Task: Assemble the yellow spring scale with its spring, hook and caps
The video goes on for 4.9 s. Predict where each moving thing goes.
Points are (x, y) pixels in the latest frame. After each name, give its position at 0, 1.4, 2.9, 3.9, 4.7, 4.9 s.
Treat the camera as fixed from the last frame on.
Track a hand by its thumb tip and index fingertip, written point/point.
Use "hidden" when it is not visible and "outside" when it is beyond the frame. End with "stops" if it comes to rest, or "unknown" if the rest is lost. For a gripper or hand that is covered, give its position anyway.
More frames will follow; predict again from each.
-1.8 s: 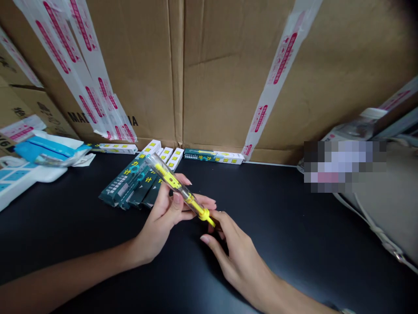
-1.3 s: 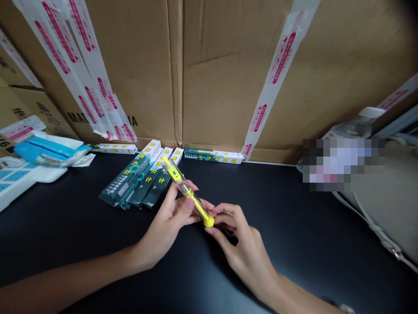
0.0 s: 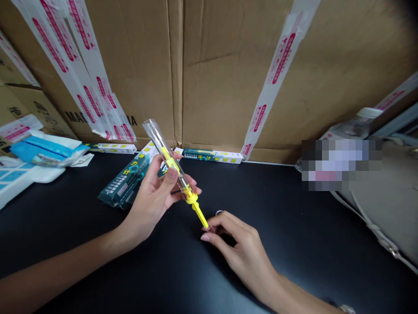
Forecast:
clear and yellow spring scale tube: (170, 162) (178, 173) (184, 175) (192, 208) (190, 211) (189, 210)
large yellow flanged cap: hidden hidden (204, 199) (229, 198) stops
left hand: (179, 165)/(180, 160) (193, 184)/(190, 175) (184, 182)/(190, 183) (186, 214)/(182, 218) (189, 216)/(191, 207) (189, 216)/(192, 204)
right hand: (203, 233)/(206, 236) (211, 214)/(212, 203) (208, 203)/(202, 201) (228, 205)/(226, 194) (232, 204)/(226, 192) (232, 205)/(225, 193)

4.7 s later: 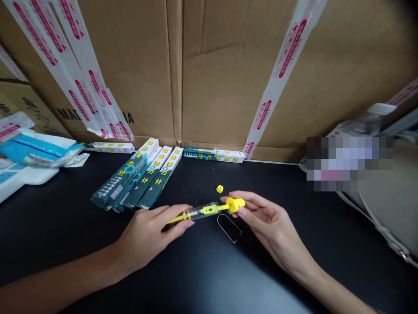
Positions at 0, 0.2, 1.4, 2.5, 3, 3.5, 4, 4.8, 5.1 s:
clear and yellow spring scale tube: (190, 215) (189, 214) (190, 213) (190, 219) (190, 220) (189, 220) (185, 221) (186, 225) (186, 220)
large yellow flanged cap: (235, 205) (233, 206) (236, 207) (227, 211) (225, 214) (224, 214) (222, 213) (217, 220) (219, 215)
left hand: (189, 220)/(191, 211) (189, 220)/(192, 208) (191, 219)/(187, 213) (190, 219)/(193, 214) (190, 222)/(193, 215) (188, 224)/(190, 217) (187, 223)/(189, 220) (189, 227)/(195, 223) (188, 223)/(192, 217)
right hand: (235, 208)/(229, 194) (235, 209)/(228, 195) (235, 210)/(224, 191) (230, 210)/(228, 206) (226, 217)/(227, 211) (224, 220)/(226, 211) (225, 218)/(223, 207) (219, 227)/(218, 216) (225, 224)/(222, 211)

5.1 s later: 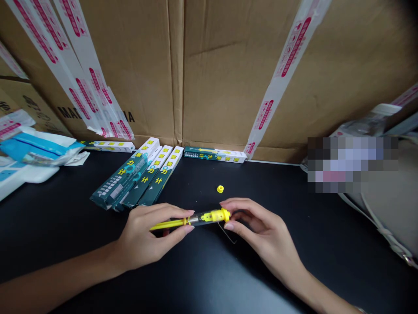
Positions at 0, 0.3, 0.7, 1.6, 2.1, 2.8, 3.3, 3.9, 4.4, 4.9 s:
clear and yellow spring scale tube: (185, 221) (185, 218) (187, 220) (186, 219) (185, 218) (188, 224) (186, 225) (186, 223) (189, 229) (187, 223)
large yellow flanged cap: (219, 215) (220, 211) (221, 215) (219, 212) (217, 212) (220, 219) (220, 219) (219, 215) (220, 224) (218, 216)
small yellow screw cap: (220, 189) (220, 189) (223, 195) (230, 210) (228, 209) (231, 217) (231, 218) (230, 213) (231, 222) (228, 215)
left hand: (188, 223)/(192, 217) (189, 222)/(193, 215) (190, 224)/(195, 217) (188, 221)/(192, 218) (186, 219)/(191, 216) (189, 226)/(195, 223) (189, 226)/(195, 224) (189, 223)/(193, 220) (190, 227)/(195, 226) (189, 222)/(193, 222)
right hand: (225, 225)/(222, 211) (245, 204)/(239, 194) (221, 196)/(214, 193) (231, 214)/(227, 208) (228, 214)/(223, 208) (234, 212)/(234, 233) (232, 222)/(227, 221) (233, 219)/(229, 212) (232, 214)/(232, 232) (227, 224)/(224, 211)

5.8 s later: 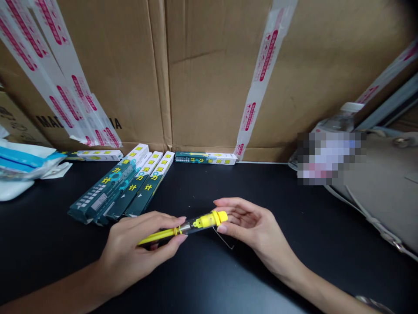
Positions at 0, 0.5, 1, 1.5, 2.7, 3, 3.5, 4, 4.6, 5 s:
clear and yellow spring scale tube: (178, 230) (177, 230) (179, 228) (185, 214) (181, 212) (182, 213) (184, 215) (187, 212) stops
large yellow flanged cap: (210, 220) (209, 217) (208, 211) (211, 198) (212, 195) (213, 197) (213, 198) (213, 196) stops
small yellow screw cap: (223, 216) (222, 212) (220, 205) (222, 193) (221, 190) (223, 191) (224, 192) (223, 191) stops
left hand: (180, 229)/(184, 228) (182, 230)/(184, 227) (182, 227)/(184, 224) (186, 216)/(186, 215) (146, 193)/(181, 200) (150, 195)/(187, 200) (176, 224)/(192, 194) (197, 218)/(195, 201) (196, 218)/(196, 202) (195, 215)/(194, 199)
right hand: (216, 229)/(215, 205) (215, 224)/(227, 227) (218, 215)/(209, 202) (219, 199)/(213, 182) (218, 194)/(213, 184) (219, 197)/(215, 184) (219, 200)/(215, 183) (220, 198)/(224, 195) (219, 198)/(224, 198) (220, 196)/(213, 181)

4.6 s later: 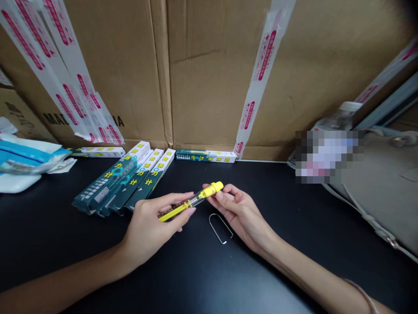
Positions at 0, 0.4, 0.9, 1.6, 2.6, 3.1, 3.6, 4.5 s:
right hand: (216, 191)/(221, 192) (217, 190)/(211, 176) (217, 190)/(211, 178) (216, 192)/(212, 181) (216, 192)/(213, 185) (216, 192)/(214, 179) (217, 192)/(217, 190) (215, 192)/(214, 184)

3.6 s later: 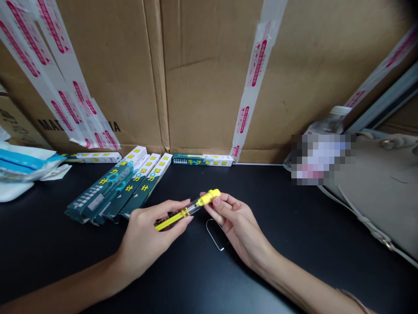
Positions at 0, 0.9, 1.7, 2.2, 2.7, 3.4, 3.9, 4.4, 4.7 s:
small yellow screw cap: (216, 194) (216, 193) (217, 193) (216, 193) (217, 194) (217, 195) (221, 195) (225, 194) (225, 192)
right hand: (213, 198)/(213, 195) (212, 198)/(210, 189) (213, 198)/(211, 187) (213, 198)/(216, 198) (213, 197)/(211, 195) (213, 199)/(210, 192) (216, 199)/(217, 201) (226, 199)/(217, 185) (224, 198)/(218, 185)

